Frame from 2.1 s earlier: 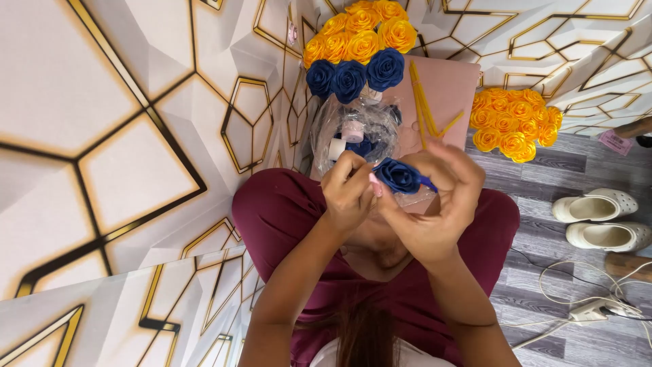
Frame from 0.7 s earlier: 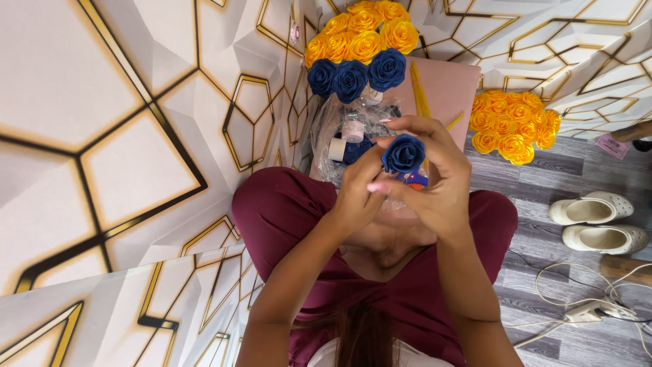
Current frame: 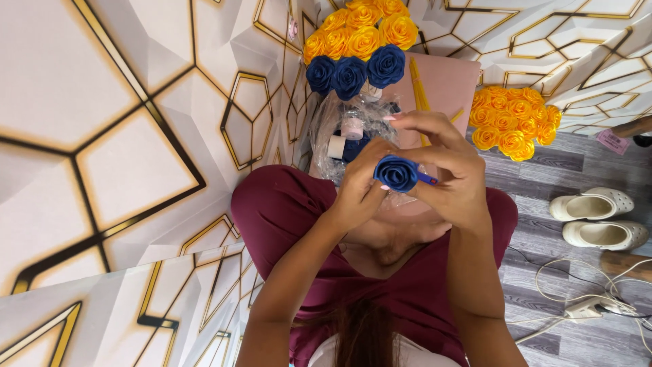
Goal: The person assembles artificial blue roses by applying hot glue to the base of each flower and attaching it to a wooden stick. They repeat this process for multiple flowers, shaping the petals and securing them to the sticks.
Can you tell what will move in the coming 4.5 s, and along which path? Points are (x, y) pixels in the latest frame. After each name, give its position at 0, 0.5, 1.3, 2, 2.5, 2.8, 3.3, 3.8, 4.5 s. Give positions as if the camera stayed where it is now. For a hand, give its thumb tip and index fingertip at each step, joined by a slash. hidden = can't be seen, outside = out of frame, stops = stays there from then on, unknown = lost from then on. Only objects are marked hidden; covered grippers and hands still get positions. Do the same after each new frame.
blue ribbon rose on a wooden stick: (395, 173) (380, 158) (323, 138) (322, 115) (364, 113) (373, 119) (352, 112) stops
blue hot glue gun: (426, 178) (426, 178) (426, 178) (426, 178) (426, 178) (426, 178) (412, 177) (469, 150) (460, 129)
blue ribbon petal: hidden hidden hidden hidden (390, 151) (413, 161) (399, 139) (391, 136) (391, 137)
left hand: (396, 169)/(409, 166) (379, 164)/(391, 177) (359, 141)/(359, 141) (367, 131)/(363, 130) (391, 142)/(382, 130) (404, 157)/(400, 148) (390, 145)/(385, 139) (384, 143)/(379, 140) (382, 145)/(381, 144)
right hand: (386, 183)/(393, 157) (431, 191)/(426, 126) (358, 155)/(361, 158) (363, 139)/(364, 130) (401, 148)/(391, 130) (417, 151)/(404, 113) (415, 192)/(425, 176) (461, 170)/(469, 152) (455, 142)/(481, 138)

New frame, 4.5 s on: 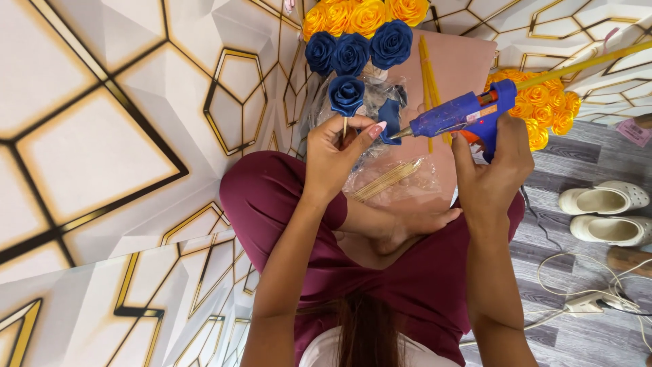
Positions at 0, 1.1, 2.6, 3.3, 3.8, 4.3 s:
blue ribbon rose on a wooden stick: (345, 95) (343, 91) (349, 96) (355, 103) (361, 109) (362, 113)
blue hot glue gun: (464, 114) (470, 117) (480, 131) (481, 128) (487, 124) (489, 125)
blue ribbon petal: (389, 120) (387, 115) (387, 137) (390, 148) (393, 157) (394, 163)
left hand: (379, 130)/(377, 129) (374, 128)/(376, 130) (373, 135)/(369, 145) (375, 146)/(377, 152) (380, 152)/(377, 163) (381, 158)/(375, 166)
right hand: (459, 128)/(488, 124) (467, 129)/(496, 130) (474, 141)/(505, 149) (476, 138)/(507, 147) (482, 136)/(511, 144) (483, 136)/(517, 139)

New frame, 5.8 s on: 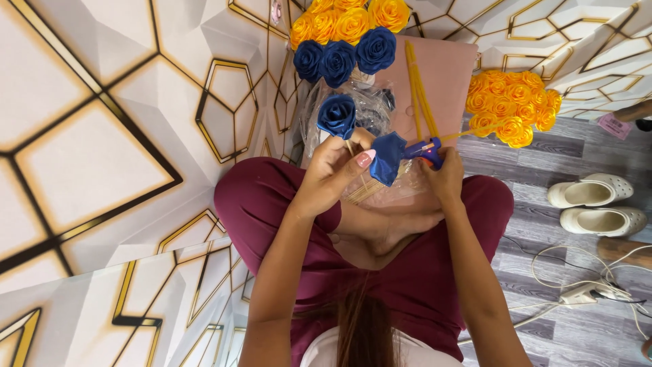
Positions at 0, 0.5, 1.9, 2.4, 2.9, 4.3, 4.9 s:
blue ribbon rose on a wooden stick: (336, 115) (341, 116) (365, 139) (366, 163) (368, 165) (372, 171) (369, 176)
blue ribbon petal: (387, 158) (395, 160) (422, 146) (403, 163) (394, 160) (389, 163) hidden
left hand: (370, 157)/(370, 157) (377, 160)/(379, 156) (365, 151)/(385, 143) (367, 154)/(386, 152) (366, 154)/(383, 149) (359, 154)/(378, 139) (357, 177)/(361, 139)
right hand: (418, 162)/(439, 152) (427, 155)/(444, 142) (435, 146)/(428, 128) (414, 161)/(416, 143) (401, 163)/(405, 143) (393, 172)/(382, 148) (401, 189)/(378, 141)

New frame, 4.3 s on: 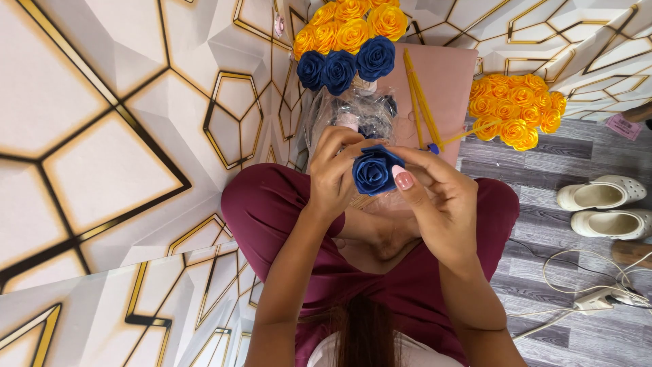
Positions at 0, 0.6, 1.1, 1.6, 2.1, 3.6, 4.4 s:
blue ribbon rose on a wooden stick: (375, 171) (372, 177) (376, 180) (380, 180) (374, 183) (384, 191) (379, 188)
left hand: (362, 156)/(381, 141) (360, 177)/(364, 142) (359, 180)/(369, 145) (356, 161)/(381, 145) (347, 195)/(375, 159) (367, 198)/(370, 176) (362, 193)/(372, 172)
right hand: (395, 171)/(384, 148) (403, 187)/(380, 143) (389, 215)/(368, 141) (404, 171)/(387, 153) (404, 170)/(389, 157) (395, 173)/(388, 174) (374, 193)/(379, 177)

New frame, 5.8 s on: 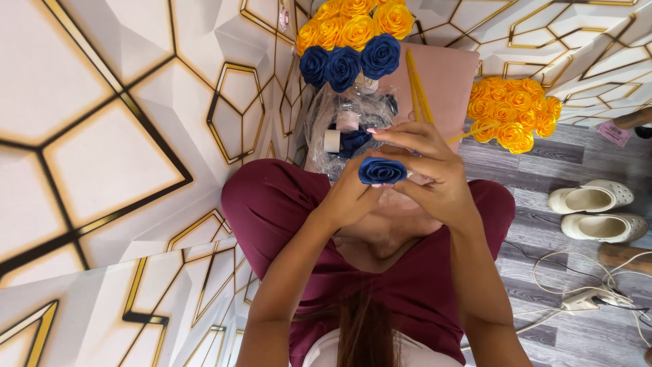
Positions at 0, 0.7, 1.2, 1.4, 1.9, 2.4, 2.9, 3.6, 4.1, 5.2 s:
blue ribbon rose on a wooden stick: (382, 171) (384, 189) (347, 158) (274, 145) (320, 154) (293, 133) (336, 123) (313, 127) (324, 128) (348, 134)
blue hot glue gun: (424, 156) (424, 156) (424, 156) (424, 156) (424, 156) (424, 156) (423, 157) (422, 158) (455, 125) (443, 113)
blue ribbon petal: hidden hidden hidden hidden hidden (357, 133) (407, 139) (372, 134) (377, 142) (387, 150)
left hand: (394, 173)/(405, 170) (387, 171)/(403, 156) (374, 151)/(379, 148) (306, 127)/(325, 137) (364, 138)/(354, 152) (332, 130)/(341, 142) (381, 143)/(376, 123) (357, 130)/(355, 132) (367, 138)/(364, 135) (377, 149)/(373, 147)
right hand: (375, 181)/(373, 156) (342, 194)/(349, 153) (483, 129)/(478, 137) (398, 112)/(396, 114) (373, 142)/(374, 140) (360, 135)/(363, 129) (421, 139)/(416, 132) (417, 175)/(444, 163) (448, 140)/(460, 136) (435, 128)/(466, 117)

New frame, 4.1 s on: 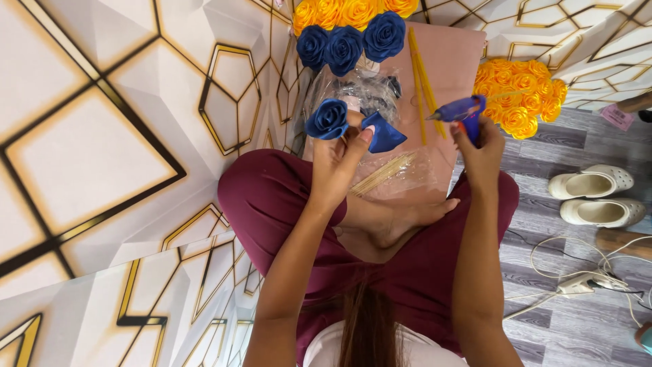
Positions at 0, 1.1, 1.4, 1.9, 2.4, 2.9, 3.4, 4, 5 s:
blue ribbon rose on a wooden stick: (327, 119) (351, 125) (349, 125) (349, 126) (347, 126) (340, 124) (333, 122) (325, 119) (320, 121)
blue hot glue gun: (461, 112) (453, 103) (458, 102) (459, 104) (465, 101) (465, 108) (464, 117) (464, 122) (426, 142)
left hand: (372, 129)/(370, 127) (382, 141)/(378, 139) (380, 139)/(377, 140) (381, 140)/(378, 139) (379, 138)/(378, 136) (375, 136)/(374, 132) (372, 132)/(373, 127) (364, 128)/(366, 123) (373, 128)/(368, 128)
right hand: (453, 128)/(466, 124) (444, 118)/(478, 106) (451, 117)/(485, 103) (450, 117)/(486, 105) (455, 114)/(494, 101) (458, 123)/(497, 110) (459, 132)/(497, 119) (458, 136)/(496, 124) (427, 154)/(440, 135)

